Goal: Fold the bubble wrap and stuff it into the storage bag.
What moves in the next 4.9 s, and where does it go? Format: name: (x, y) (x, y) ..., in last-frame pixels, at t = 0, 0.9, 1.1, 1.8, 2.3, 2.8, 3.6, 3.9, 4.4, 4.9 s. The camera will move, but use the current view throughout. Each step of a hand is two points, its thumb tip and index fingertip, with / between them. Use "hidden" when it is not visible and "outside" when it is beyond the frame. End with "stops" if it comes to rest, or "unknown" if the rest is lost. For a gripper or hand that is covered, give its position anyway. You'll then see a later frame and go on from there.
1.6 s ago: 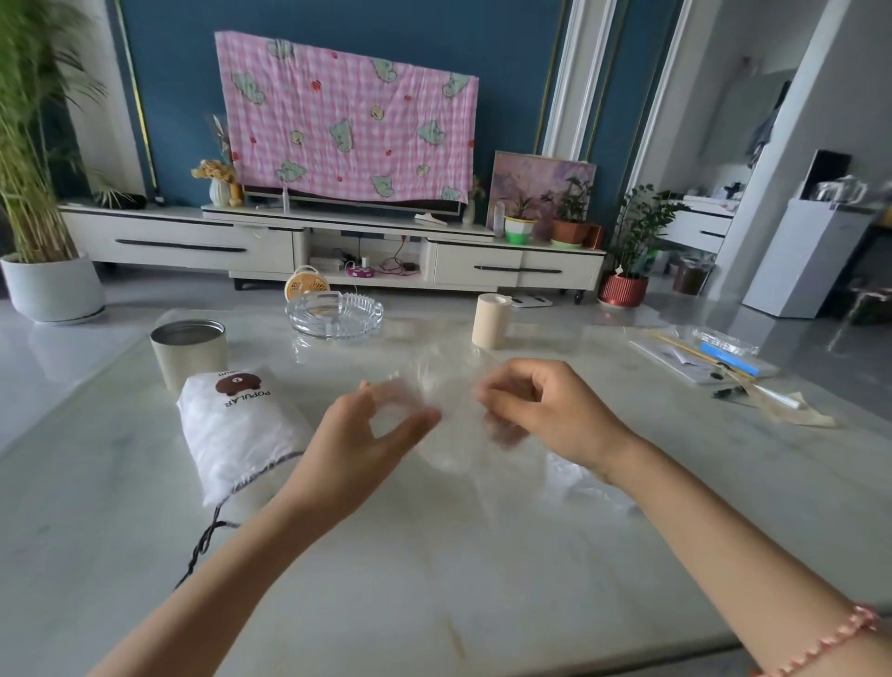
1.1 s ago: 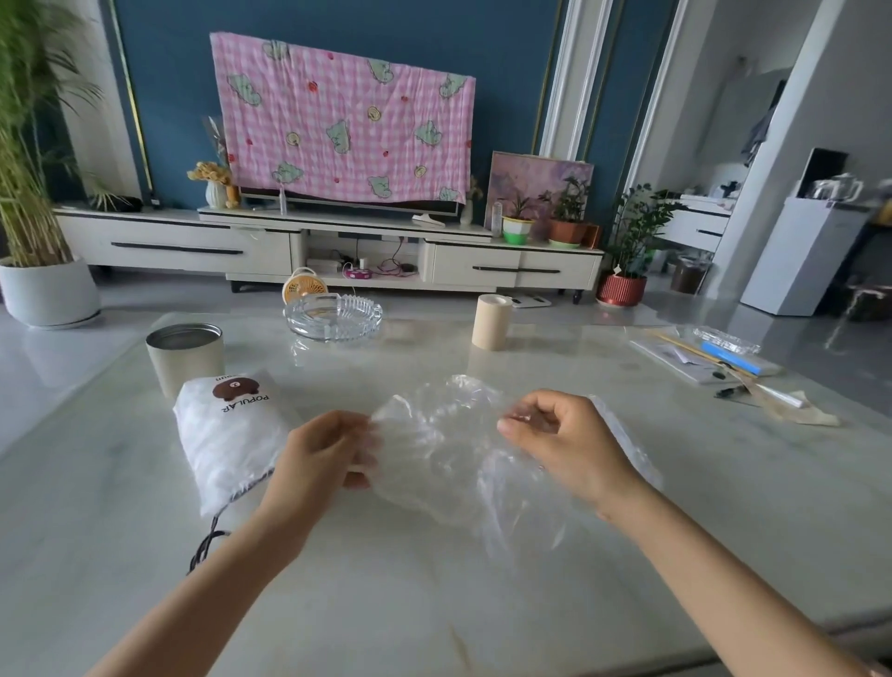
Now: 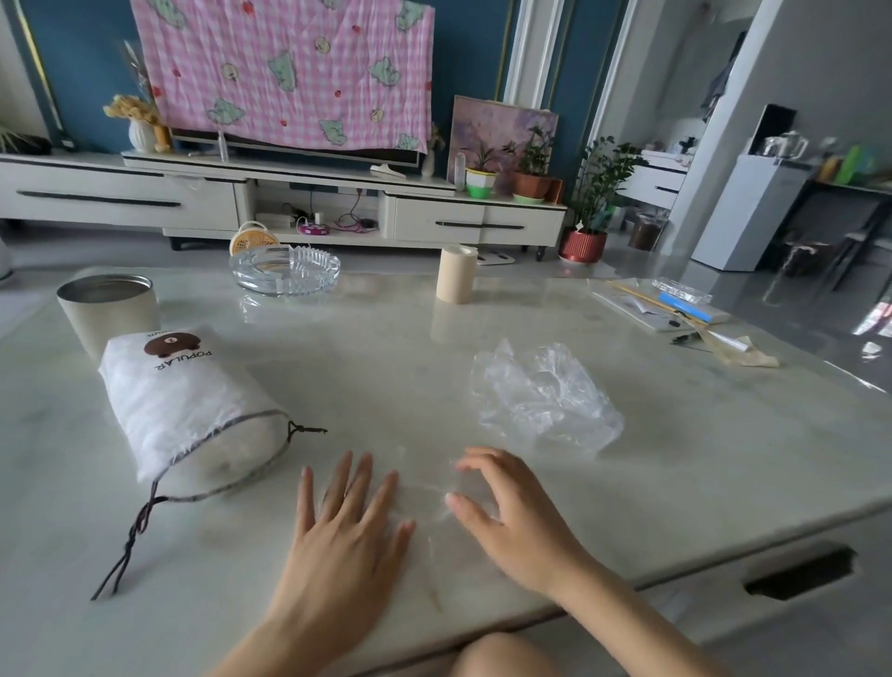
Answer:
clear plastic wrap cover: (418, 503) (425, 487) (424, 489) (441, 478) (428, 472) (445, 488) (409, 487) (399, 469) (398, 432) (407, 440)
left hand: (403, 509)/(387, 504) (406, 482)/(382, 503) (412, 530)/(394, 464) (381, 449)/(364, 456) (375, 448)/(363, 424) (395, 385)/(405, 396) (388, 392)/(405, 414) (396, 432)/(402, 429) (392, 419)/(397, 414) (412, 433)/(413, 417)
right hand: (444, 492)/(449, 465) (460, 533)/(454, 494) (468, 480)/(471, 491) (524, 453)/(534, 461) (495, 455)/(494, 432) (404, 439)/(414, 443) (431, 441)/(419, 438) (446, 449)/(433, 395) (403, 450)/(391, 453) (412, 444)/(435, 464)

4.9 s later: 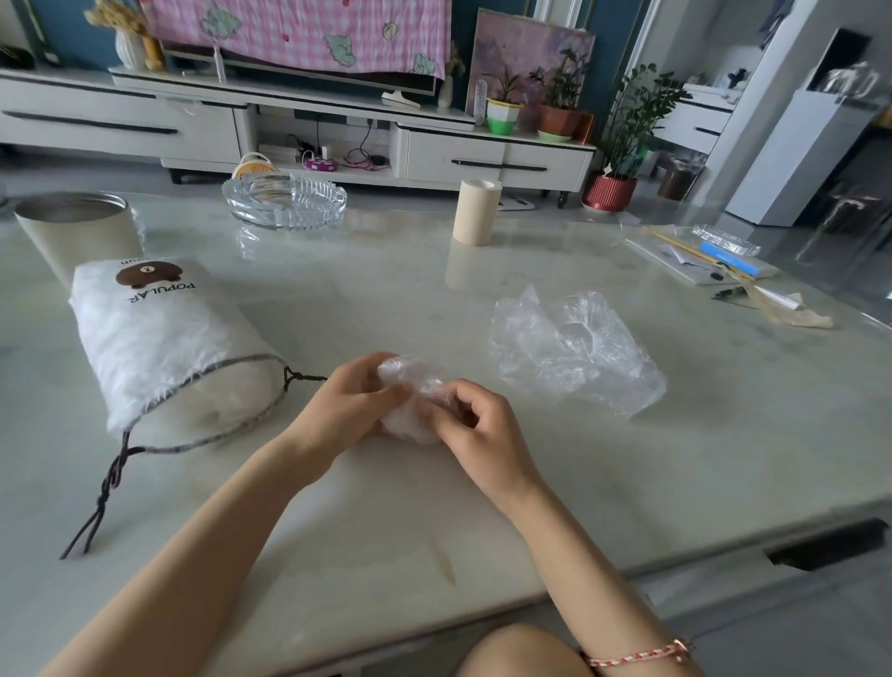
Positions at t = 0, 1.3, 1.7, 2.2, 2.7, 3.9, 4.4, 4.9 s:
clear plastic wrap cover: (414, 396) (432, 404) (425, 404) (313, 486) (227, 413) hidden hidden hidden
clear plastic wrap cover: hidden hidden hidden hidden hidden (559, 341) (517, 386) (533, 387)
white drawstring bag with bear print: (173, 350) (173, 350) (173, 350) (173, 350) (156, 331) (211, 351) stops
left hand: (420, 389)/(421, 371) (429, 357)/(432, 381) (409, 395)/(411, 388) (312, 445)/(323, 450) (150, 380)/(146, 320) (413, 427)/(420, 396) (453, 453)/(464, 378) (533, 412)/(504, 388)
right hand: (420, 402)/(447, 425) (465, 412)/(451, 415) (457, 375)/(452, 361) (296, 494)/(306, 496) (218, 426)/(204, 431) (573, 373)/(564, 379) (552, 461)/(521, 466) (630, 455)/(575, 439)

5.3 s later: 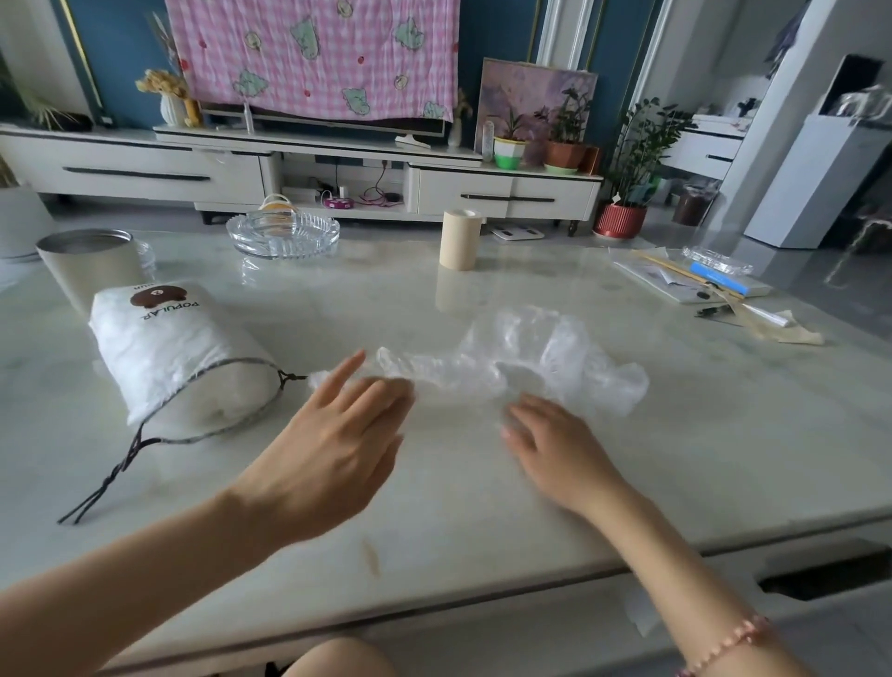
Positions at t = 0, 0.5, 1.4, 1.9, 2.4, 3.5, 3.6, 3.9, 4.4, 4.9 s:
clear plastic wrap cover: (404, 374) (366, 467) (378, 447) (398, 452) (450, 507) (393, 454) (385, 445) (366, 425) (389, 397) (393, 391)
left hand: (393, 425)/(401, 395) (358, 536)/(371, 480) (334, 420)/(311, 455) (338, 421)/(318, 436) (403, 368)/(392, 374) (387, 406)/(393, 410) (378, 403)/(381, 409) (363, 387)/(363, 396) (387, 371)/(404, 385) (403, 349)/(415, 390)
right hand: (510, 413)/(508, 386) (413, 512)/(384, 492) (430, 411)/(463, 452) (497, 439)/(491, 433) (428, 431)/(434, 431) (421, 402)/(408, 385) (429, 419)/(412, 364) (381, 444)/(361, 414) (375, 407)/(397, 418) (363, 395)/(396, 424)

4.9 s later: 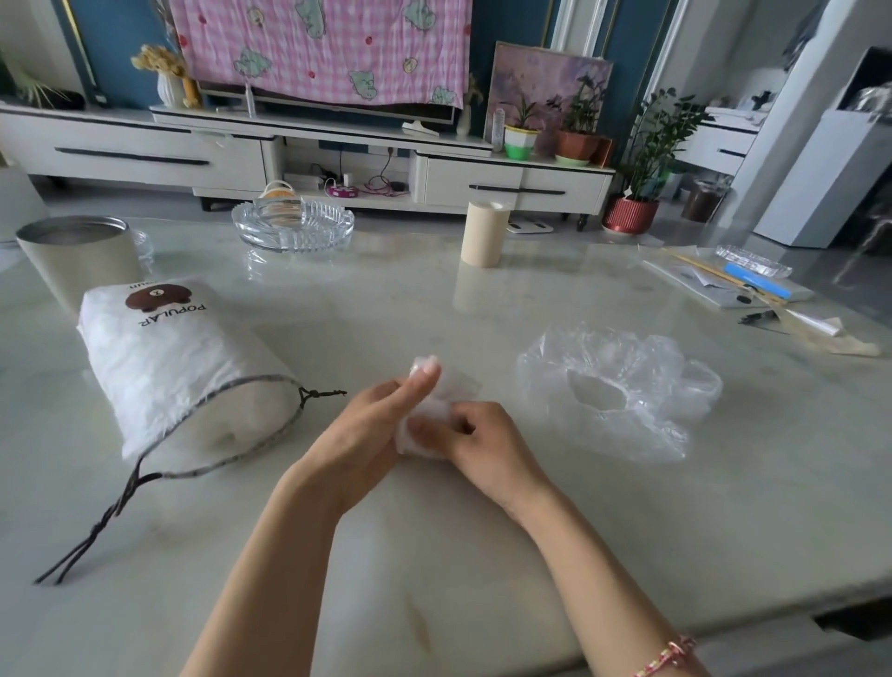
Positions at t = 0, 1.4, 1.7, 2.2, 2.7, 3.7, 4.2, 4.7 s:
clear plastic wrap cover: (432, 412) (439, 422) (418, 433) (418, 427) (281, 410) (374, 394) hidden hidden
clear plastic wrap cover: (610, 392) (610, 392) (610, 392) (610, 392) (610, 392) (610, 392) (610, 392) (619, 369)
white drawstring bag with bear print: (183, 374) (183, 374) (183, 374) (183, 374) (175, 353) (274, 350) (280, 354) (233, 350)
left hand: (451, 367)/(455, 409) (426, 407)/(420, 387) (422, 392)/(433, 391) (316, 329)/(317, 342) (260, 350)/(267, 313) (327, 365)/(335, 334) (334, 443)/(367, 376) (477, 440)/(483, 364)
right hand: (399, 416)/(432, 447) (459, 396)/(458, 374) (409, 441)/(428, 438) (403, 414)/(410, 413) (284, 404)/(295, 395) (370, 388)/(388, 371) (426, 402)/(432, 377) (588, 394)/(576, 403)

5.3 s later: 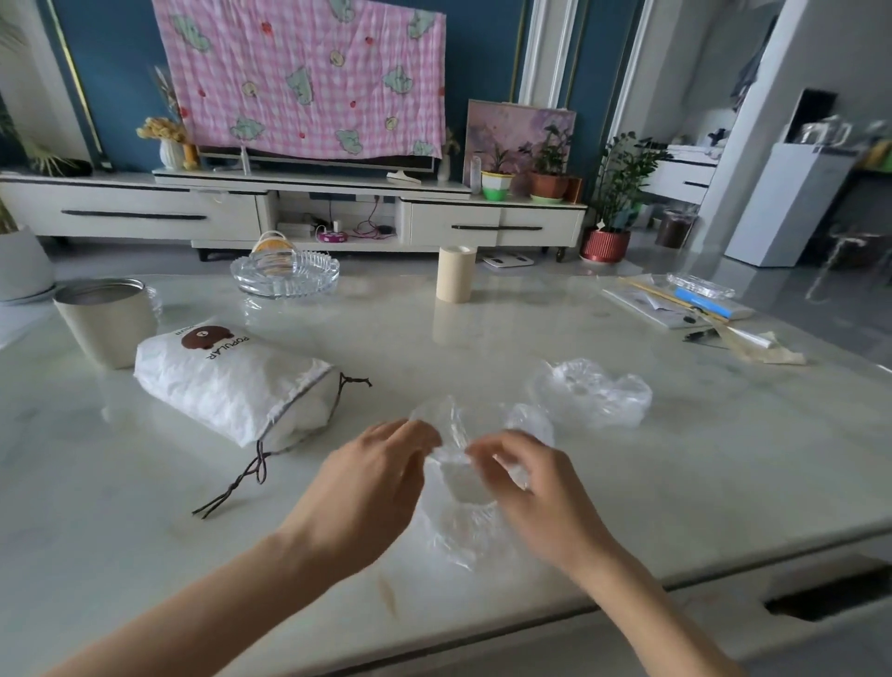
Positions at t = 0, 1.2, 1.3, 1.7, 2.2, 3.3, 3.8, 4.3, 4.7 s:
clear plastic wrap cover: (471, 482) (482, 483) (481, 482) (491, 463) (483, 469) (498, 449) (430, 525) (434, 562) (423, 523)
left hand: (419, 451)/(443, 443) (469, 484)/(453, 456) (481, 529)/(468, 493) (462, 488)/(447, 478) (436, 457)/(425, 476) (432, 401)/(409, 426) (388, 425)/(383, 420) (354, 397)/(356, 395) (428, 432)/(424, 443)
right hand: (466, 461)/(457, 461) (517, 489)/(520, 444) (532, 488)/(523, 461) (520, 529)/(511, 495) (546, 456)/(543, 484) (545, 432)/(562, 437) (497, 529)/(507, 452) (395, 530)/(420, 499) (412, 467)/(407, 443)

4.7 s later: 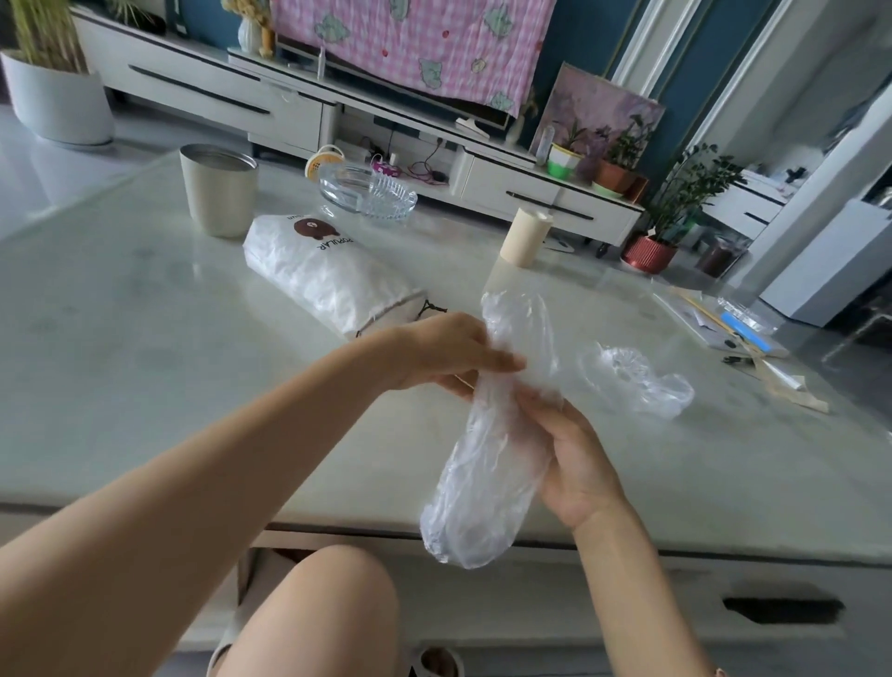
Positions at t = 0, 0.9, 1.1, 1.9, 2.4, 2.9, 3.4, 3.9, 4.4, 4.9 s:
clear plastic wrap cover: (495, 440) (478, 460) (480, 443) (491, 384) (510, 384) (515, 344) (539, 370) (534, 368) (521, 389) (518, 399)
left hand: (523, 365)/(506, 376) (497, 343)/(507, 374) (513, 385)/(525, 404) (495, 376)/(489, 379) (538, 366)/(533, 386) (497, 307)/(479, 333) (528, 334)/(507, 354) (518, 339)/(494, 357) (520, 337)/(515, 386) (502, 375)/(500, 391)
right hand: (509, 389)/(493, 371) (534, 392)/(522, 392) (551, 381)/(532, 374) (449, 424)/(446, 428) (500, 375)/(505, 387) (534, 362)/(552, 408) (534, 383)/(548, 376) (521, 376)/(537, 360) (540, 402)/(557, 397) (494, 415)/(511, 359)

